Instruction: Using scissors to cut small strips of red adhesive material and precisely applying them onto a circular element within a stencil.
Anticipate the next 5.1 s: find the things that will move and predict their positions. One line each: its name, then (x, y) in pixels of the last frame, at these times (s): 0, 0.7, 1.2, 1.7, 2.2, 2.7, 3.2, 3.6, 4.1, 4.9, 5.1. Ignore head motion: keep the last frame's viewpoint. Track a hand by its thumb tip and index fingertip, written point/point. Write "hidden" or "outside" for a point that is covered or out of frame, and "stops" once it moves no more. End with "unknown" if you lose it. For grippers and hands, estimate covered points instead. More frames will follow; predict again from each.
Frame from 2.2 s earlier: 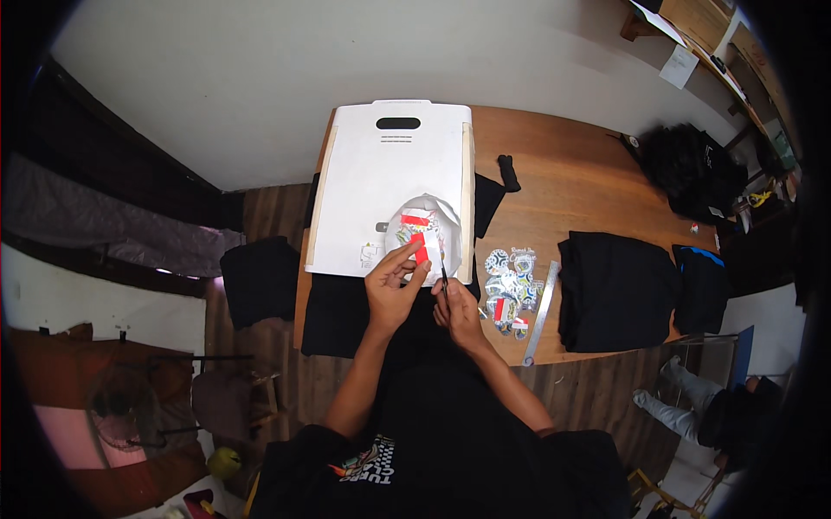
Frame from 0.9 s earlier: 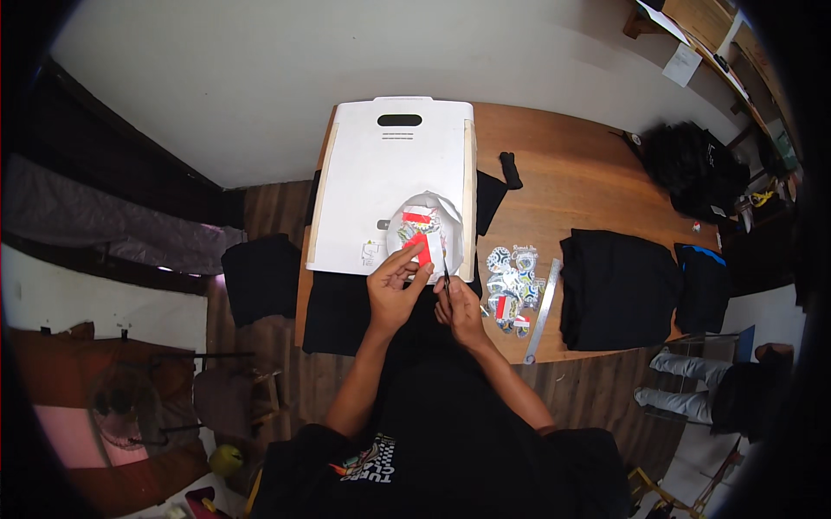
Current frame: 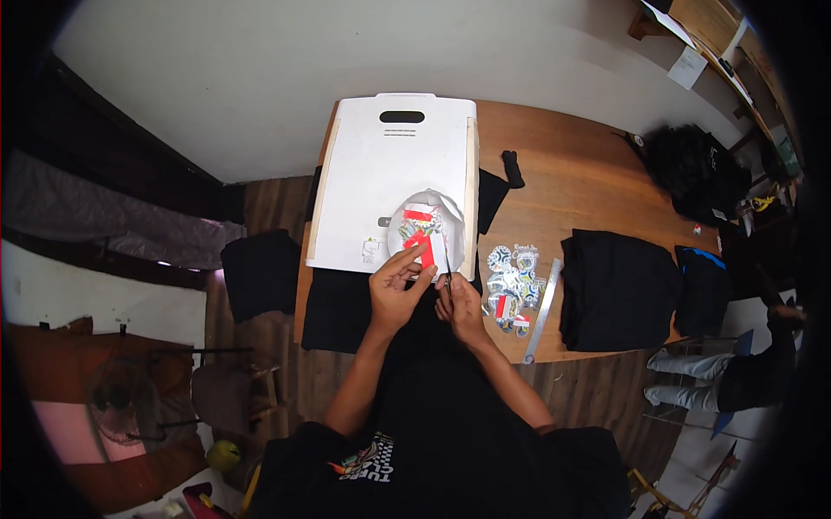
red and white rectangular sticker: (432, 253) (433, 257) (432, 258) (435, 261) (437, 265) (437, 268) stops
left hand: (425, 268)/(418, 241) (430, 271)/(423, 240) (427, 273)/(420, 238) (429, 275)/(423, 242) (431, 278)/(425, 246) (427, 273)/(426, 250) (429, 274)/(427, 254) stops

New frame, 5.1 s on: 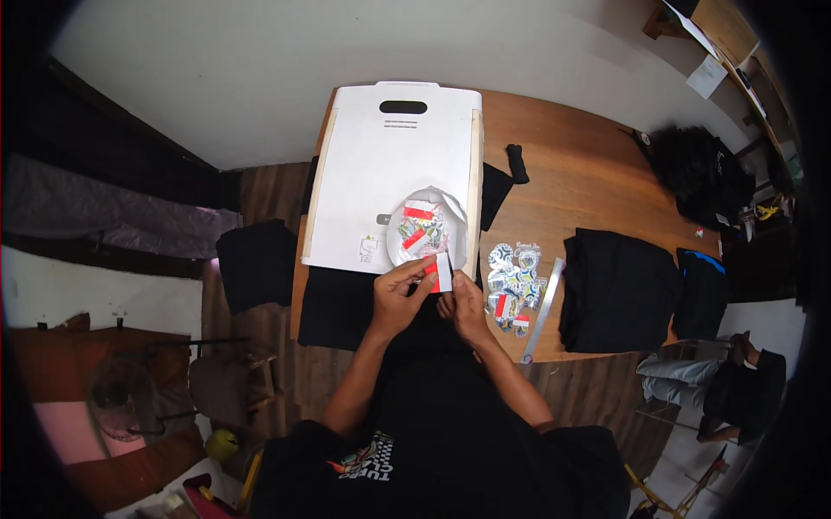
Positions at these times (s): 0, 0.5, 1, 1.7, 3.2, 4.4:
red and white rectangular sticker: (438, 272) (432, 269) (431, 264) (429, 258) (433, 263) (436, 269)

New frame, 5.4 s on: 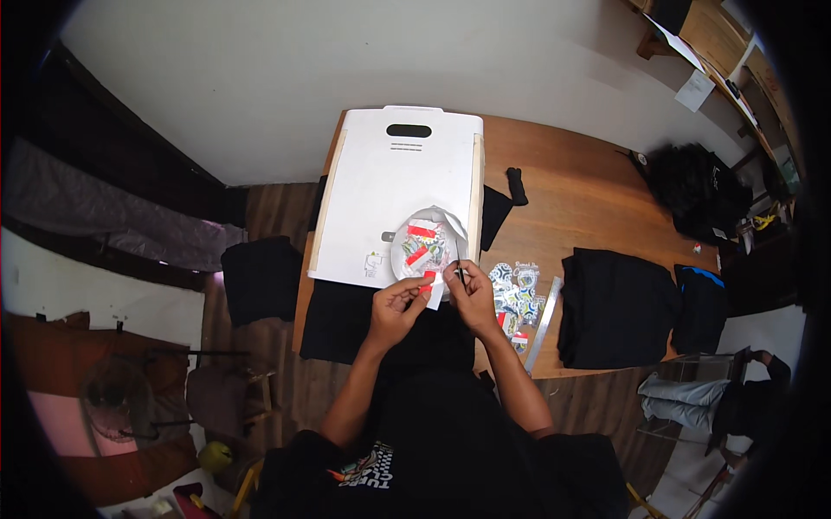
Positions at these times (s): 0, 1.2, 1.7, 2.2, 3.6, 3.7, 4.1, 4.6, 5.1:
red and white rectangular sticker: (432, 291) (429, 267) (430, 269) hidden (432, 271) (432, 272) stops
left hand: (422, 294)/(425, 276) (414, 272)/(412, 254) (416, 276)/(415, 256) unknown
right hand: (440, 272)/(439, 269) (458, 290)/(437, 301) stops

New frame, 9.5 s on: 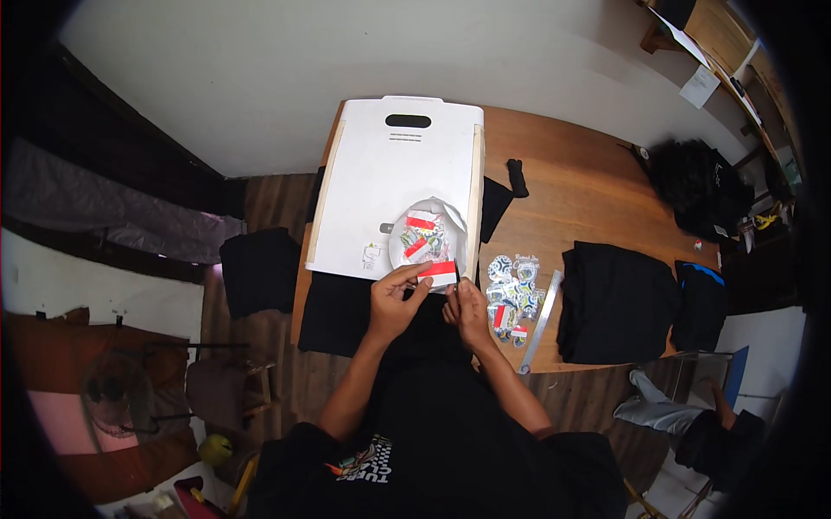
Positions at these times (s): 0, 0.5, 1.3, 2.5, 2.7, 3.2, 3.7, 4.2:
right hand: (459, 280)/(442, 293) (463, 265)/(448, 270) (441, 277)/(437, 281) (452, 294)/(431, 305) stops

